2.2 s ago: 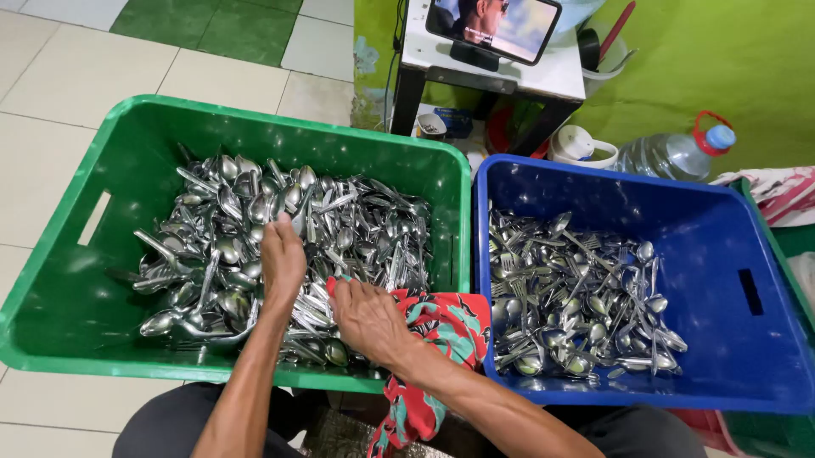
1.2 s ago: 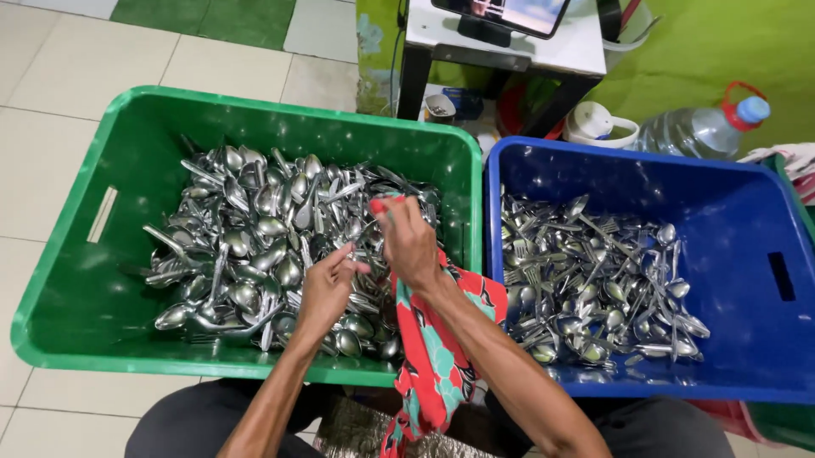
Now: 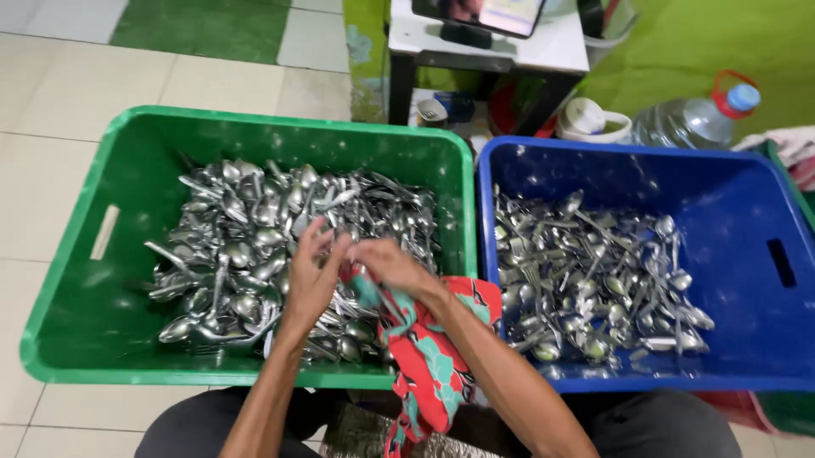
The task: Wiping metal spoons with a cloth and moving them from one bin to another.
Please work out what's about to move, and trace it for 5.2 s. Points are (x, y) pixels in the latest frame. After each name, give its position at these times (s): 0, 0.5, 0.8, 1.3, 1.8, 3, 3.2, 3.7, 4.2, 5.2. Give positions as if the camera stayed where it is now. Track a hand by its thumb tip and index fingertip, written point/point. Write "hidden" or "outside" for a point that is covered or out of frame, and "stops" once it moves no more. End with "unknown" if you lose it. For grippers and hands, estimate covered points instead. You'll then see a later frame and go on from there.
red and teal patterned cloth: (427, 350) (427, 350) (432, 353) (420, 339) (417, 322) (426, 337) (435, 368) (433, 364) (425, 354) (432, 360)
metal spoon: (349, 261) (327, 243) (296, 267) (330, 264) (329, 233) (359, 243) (359, 261) (358, 242) (375, 256) (236, 262)
left hand: (349, 236)/(323, 221) (284, 232)/(301, 225) (263, 228)/(276, 218) (305, 245)/(328, 253) (340, 244)/(348, 256) (352, 263)/(374, 261) (362, 274)/(376, 295) (350, 268)/(364, 270) (371, 274)/(383, 277) (212, 247)/(212, 229)
right hand: (353, 256)/(347, 266) (335, 260)/(339, 243) (331, 290)/(336, 280) (384, 244)/(371, 228) (413, 266)/(408, 246) (411, 225)/(417, 214) (371, 254)/(350, 235) (372, 261)/(365, 252) (367, 253)/(366, 244) (347, 288)/(361, 291)

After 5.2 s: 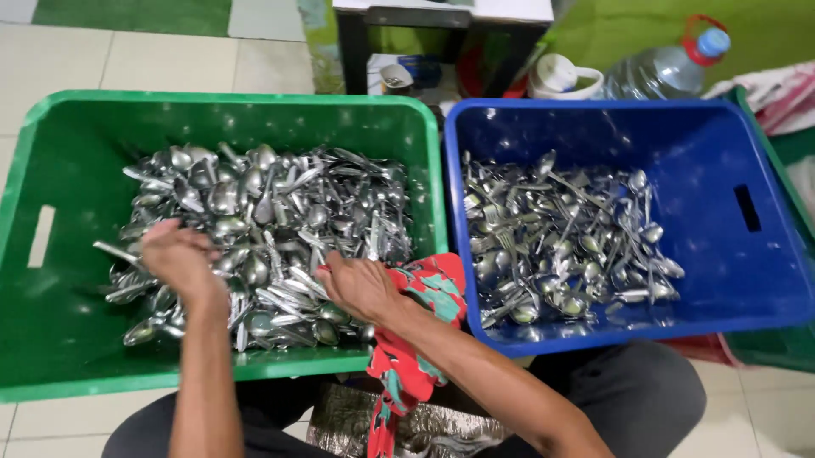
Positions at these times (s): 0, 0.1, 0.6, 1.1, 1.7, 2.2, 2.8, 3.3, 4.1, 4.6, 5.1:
metal spoon: (204, 253) (236, 227) hidden hidden hidden hidden hidden hidden hidden hidden hidden
metal spoon: hidden hidden hidden (285, 223) (296, 229) (310, 233) (292, 237) (321, 219) (339, 204) (339, 205) (356, 219)
left hand: (176, 239)/(173, 219) (177, 220)/(184, 213) (285, 227)/(285, 219) (274, 232)/(271, 230) (260, 205)/(267, 202) (292, 210)/(301, 204) (264, 193)/(268, 200) (295, 193)/(289, 188) (352, 222)/(363, 215) (324, 230)/(343, 236) (338, 248)/(347, 263)
right hand: (323, 271)/(339, 273) (338, 278)/(339, 260) (343, 288)/(341, 278) (341, 281)/(337, 274) (361, 226)/(360, 217) (332, 251)/(328, 239) (333, 273)/(331, 267) (336, 246)/(342, 242) (349, 235)/(348, 242) (344, 221)/(343, 203) (343, 228)/(347, 227)

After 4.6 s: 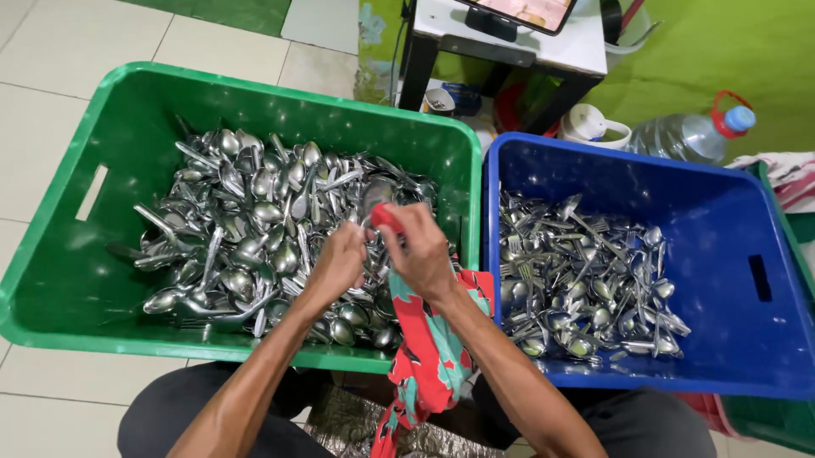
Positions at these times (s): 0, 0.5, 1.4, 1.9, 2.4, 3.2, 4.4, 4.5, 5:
metal spoon: (372, 210) (385, 226) (374, 233) (375, 241) (382, 243) (386, 242) (357, 252) (370, 257) (381, 251)
left hand: (354, 232)/(370, 240) (364, 251)/(370, 267) (359, 238)/(371, 247) (367, 243)/(376, 258) (376, 260)/(372, 266) (377, 269)/(383, 263) (371, 258)/(376, 255) (373, 271)/(373, 274) (367, 257)/(387, 249)
right hand: (380, 225)/(382, 208) (376, 233)/(380, 232) (419, 210)/(430, 191) (388, 231)/(386, 216) (394, 223)/(392, 221) (392, 227)/(395, 209) (368, 254)/(364, 238) (377, 243)/(370, 230) (416, 211)/(422, 197)

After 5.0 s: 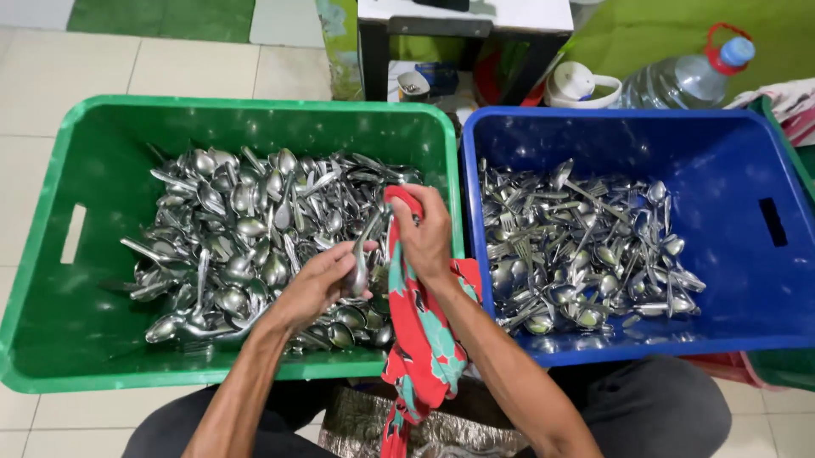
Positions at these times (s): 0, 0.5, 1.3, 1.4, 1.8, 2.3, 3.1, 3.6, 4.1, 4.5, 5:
red and teal patterned cloth: (423, 324) (420, 329) (421, 344) (423, 339) (417, 322) (418, 340) (419, 332) (420, 347) (419, 343) (422, 346) (421, 333)
metal spoon: (364, 248) (353, 247) (342, 262) (351, 240) (345, 251) (325, 241) (366, 275) (289, 210) hidden hidden hidden
metal spoon: hidden hidden hidden hidden hidden hidden hidden hidden hidden (292, 184) (321, 230)
left hand: (350, 255)/(371, 245) (346, 248)/(367, 240) (332, 240)/(352, 234) (330, 240)/(351, 233) (325, 242)/(351, 246) (277, 216)/(316, 201) (341, 225)/(348, 197) (270, 194)/(275, 197) (323, 209)/(314, 226) (297, 212)/(304, 204) (291, 199)/(293, 205)
right hand: (393, 202)/(398, 187) (393, 208)/(398, 197) (358, 244)/(355, 238) (347, 261)/(341, 254) (396, 202)/(391, 195) (351, 248)/(351, 249) (369, 218)/(357, 218) (339, 296)/(357, 305) (349, 289)/(366, 300) (349, 293)/(352, 291) (365, 232)/(359, 216)

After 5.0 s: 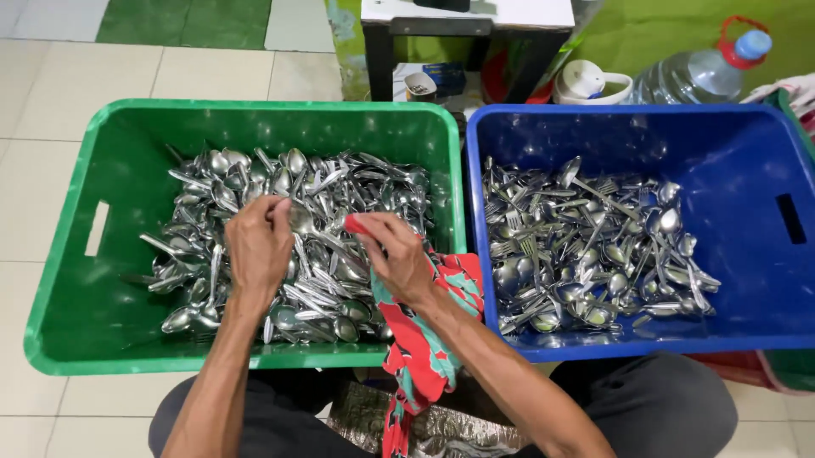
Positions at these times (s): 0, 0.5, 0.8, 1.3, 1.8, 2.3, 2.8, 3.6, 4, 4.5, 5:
red and teal patterned cloth: (418, 333) (414, 329) (413, 330) (409, 333) (405, 331) (416, 300) (415, 320) (407, 343) (410, 322) (412, 314) (418, 307)
metal spoon: (318, 233) (334, 252) (328, 236) (302, 232) (306, 235) (289, 234) (349, 261) (317, 234) (335, 201) (347, 199) (332, 194)
left hand: (289, 203)/(291, 209) (302, 207)/(308, 214) (316, 211)/(317, 218) (268, 195)/(279, 204) (283, 199)/(288, 207) (230, 192)/(246, 201) (324, 208)/(335, 218) (279, 189)/(291, 200) (350, 230)/(377, 234) (373, 254)/(353, 258) (323, 242)/(334, 264)
right hand: (361, 235)/(355, 219) (365, 230)/(363, 234) (342, 246)/(345, 255) (372, 271)/(347, 247) (367, 274)/(344, 246) (445, 185)/(421, 198) (394, 254)/(388, 240) (374, 277)/(358, 292) (394, 261)/(380, 258) (410, 232)/(412, 238) (422, 217)/(422, 207)

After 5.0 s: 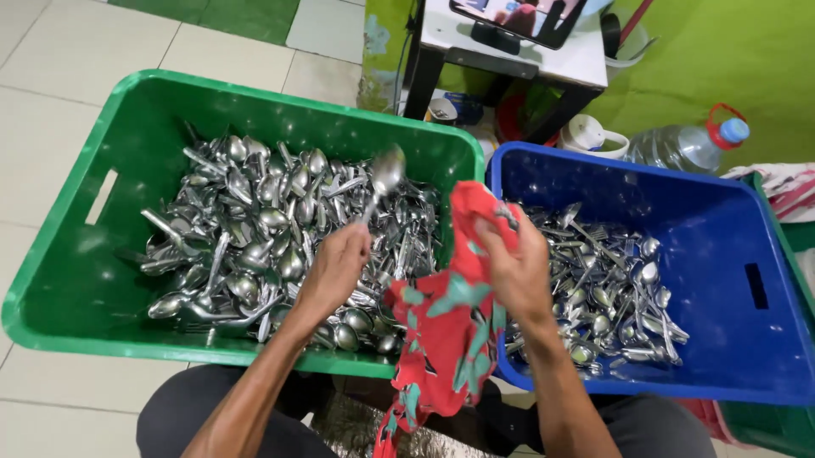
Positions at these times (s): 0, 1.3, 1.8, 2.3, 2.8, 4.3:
red and teal patterned cloth: (452, 312) (436, 344) (435, 338) (428, 326) (430, 336) (412, 345)
metal spoon: (377, 193) (373, 238) (364, 246) (397, 238) (388, 272) (316, 195)
left hand: (360, 238)/(366, 260) (357, 256)/(367, 268) (345, 268)/(348, 269) (390, 277)/(380, 258) (369, 222)/(388, 215) (256, 176)/(288, 164)
right hand: (468, 229)/(470, 219) (387, 236)/(379, 223) (393, 231)/(390, 226) (402, 229)/(404, 233) (383, 235)/(395, 251) (355, 280)/(354, 275)

